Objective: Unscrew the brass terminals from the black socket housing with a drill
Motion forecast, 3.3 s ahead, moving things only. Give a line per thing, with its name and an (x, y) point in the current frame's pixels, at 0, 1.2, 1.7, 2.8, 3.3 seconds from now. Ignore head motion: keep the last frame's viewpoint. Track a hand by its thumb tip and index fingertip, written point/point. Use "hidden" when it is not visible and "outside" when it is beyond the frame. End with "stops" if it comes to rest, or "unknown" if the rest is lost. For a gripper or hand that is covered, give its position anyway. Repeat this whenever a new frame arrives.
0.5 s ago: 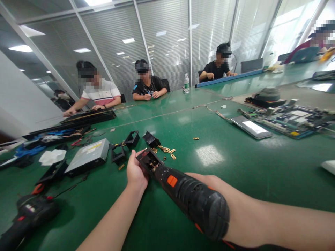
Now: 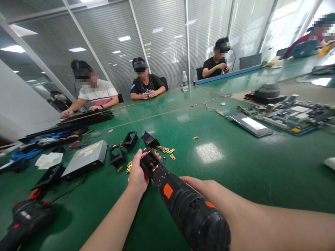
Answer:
black and orange cordless drill: (187, 208) (183, 212) (181, 215) (186, 200) (180, 197)
left hand: (142, 151)/(150, 153) (155, 161)/(151, 154) (153, 159)/(151, 159) (140, 150)/(152, 151) (139, 150)/(151, 150)
right hand: (193, 248)/(168, 193) outside/(165, 197) outside/(166, 199) (187, 225)/(168, 185) (181, 208)/(164, 184)

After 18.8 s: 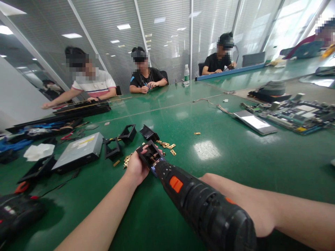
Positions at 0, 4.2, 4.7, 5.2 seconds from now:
black and orange cordless drill: (202, 206) (208, 197) (206, 198) (211, 190)
right hand: (214, 242)/(215, 223) outside/(197, 225) (218, 244)/(198, 223) (221, 239)/(209, 222)

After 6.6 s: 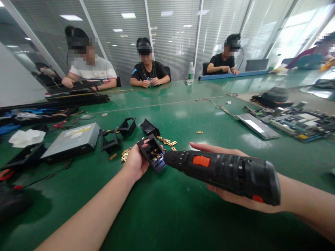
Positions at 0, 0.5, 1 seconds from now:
right hand: (215, 192)/(196, 147) (205, 194)/(210, 201) (207, 199)/(189, 170)

